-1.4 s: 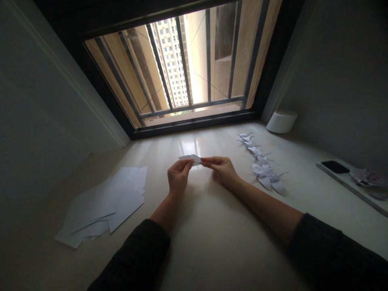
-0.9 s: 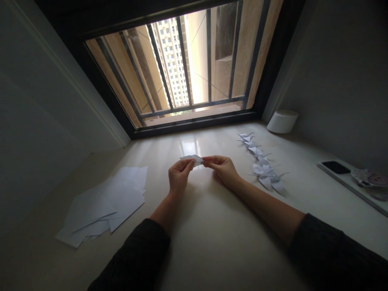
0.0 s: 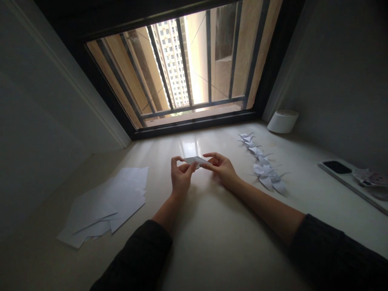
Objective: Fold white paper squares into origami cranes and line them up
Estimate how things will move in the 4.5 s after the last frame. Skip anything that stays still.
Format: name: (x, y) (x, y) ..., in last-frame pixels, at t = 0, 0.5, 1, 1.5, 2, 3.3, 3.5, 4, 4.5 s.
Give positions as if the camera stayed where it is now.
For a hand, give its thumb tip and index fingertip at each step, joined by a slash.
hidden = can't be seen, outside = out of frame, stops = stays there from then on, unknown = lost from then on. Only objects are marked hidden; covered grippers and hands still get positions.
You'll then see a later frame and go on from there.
left hand: (198, 163)/(184, 162) (190, 161)/(180, 156) (196, 163)/(187, 152) (201, 166)/(199, 164) (199, 165)/(198, 165) (198, 165)/(199, 160) (199, 165)/(198, 160) stops
right hand: (203, 165)/(203, 157) (202, 166)/(200, 160) (203, 163)/(201, 162) (203, 164)/(203, 166) (202, 165)/(200, 165) (203, 165)/(202, 161) (203, 166)/(201, 163) (203, 166)/(201, 162) (205, 164)/(203, 160)

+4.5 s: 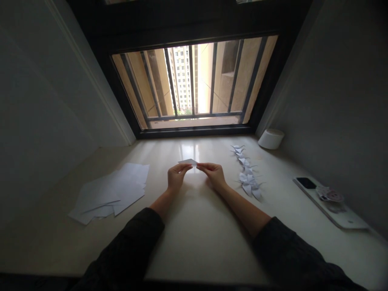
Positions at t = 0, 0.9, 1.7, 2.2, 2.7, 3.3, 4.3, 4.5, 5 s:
left hand: (192, 167)/(191, 165) (191, 167)/(191, 164) (191, 166)/(190, 164) (191, 166)/(190, 164) (191, 166)/(183, 166) (191, 165)/(184, 166) (191, 167)/(192, 167) (191, 166)/(194, 167) (189, 166)/(191, 170)
right hand: (198, 167)/(198, 164) (198, 168)/(197, 165) (197, 167)/(198, 164) (198, 168)/(199, 165) (197, 167)/(199, 166) (196, 169)/(199, 165) (197, 169)/(200, 165) (193, 174)/(198, 168) (193, 172)/(194, 170)

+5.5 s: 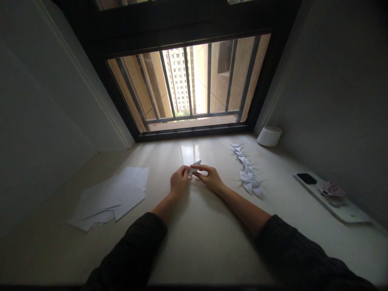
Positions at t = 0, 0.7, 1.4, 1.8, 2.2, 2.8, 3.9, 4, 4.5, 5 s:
left hand: (190, 169)/(192, 172) (191, 168)/(190, 165) (192, 169)/(193, 168) (192, 170)/(193, 168) (192, 169)/(192, 167) (192, 169)/(190, 161) stops
right hand: (195, 174)/(191, 166) (195, 173)/(194, 165) (196, 170)/(196, 165) (197, 169)/(197, 168) (197, 168)/(196, 166) (198, 168)/(196, 165) (198, 168)/(197, 166) (198, 168)/(197, 165) (198, 167)/(198, 165) (199, 166)/(200, 164)

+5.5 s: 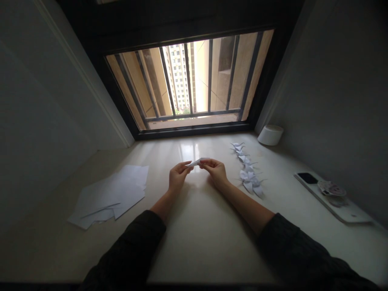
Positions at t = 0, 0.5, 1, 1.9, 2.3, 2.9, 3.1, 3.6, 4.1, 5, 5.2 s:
white paper origami crane: (196, 162) (196, 162) (201, 161) (204, 164) (204, 164) (205, 164) (205, 164) (205, 164) (195, 169) (193, 164) (193, 164)
left hand: (193, 168)/(191, 162) (193, 167)/(191, 162) (196, 170)/(194, 163) (197, 170)/(198, 170) (196, 170)/(197, 170) (195, 169)/(196, 174) (195, 169)/(195, 175) (195, 170)/(197, 172) (193, 168)/(194, 171) (196, 168)/(196, 167) (196, 167)/(195, 166)
right hand: (201, 164)/(202, 162) (201, 164)/(202, 161) (202, 163)/(211, 166) (197, 168)/(196, 166) (198, 165)/(197, 165) (200, 164)/(200, 166) (200, 164)/(200, 164) (201, 165)/(203, 159) (195, 173)/(197, 162) (198, 167)/(197, 166) (200, 167)/(197, 166)

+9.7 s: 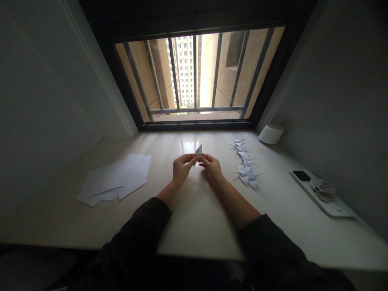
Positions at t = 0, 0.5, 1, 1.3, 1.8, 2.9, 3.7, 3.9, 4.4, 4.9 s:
white paper origami crane: (198, 153) (198, 153) (196, 157) (195, 157) (194, 157) (191, 158) (192, 159) (194, 159) stops
left hand: (198, 158)/(197, 155) (197, 158)/(195, 154) (196, 158)/(196, 156) (194, 157)/(195, 157) (195, 157)/(195, 159) (190, 153)/(191, 156) (193, 156)/(191, 161) (194, 157)/(194, 161) stops
right hand: (200, 156)/(199, 155) (200, 156)/(198, 155) (198, 157)/(197, 156) (197, 158)/(196, 155) (197, 158)/(195, 155) (195, 160)/(192, 154) (193, 163)/(192, 159) (194, 161)/(194, 161) stops

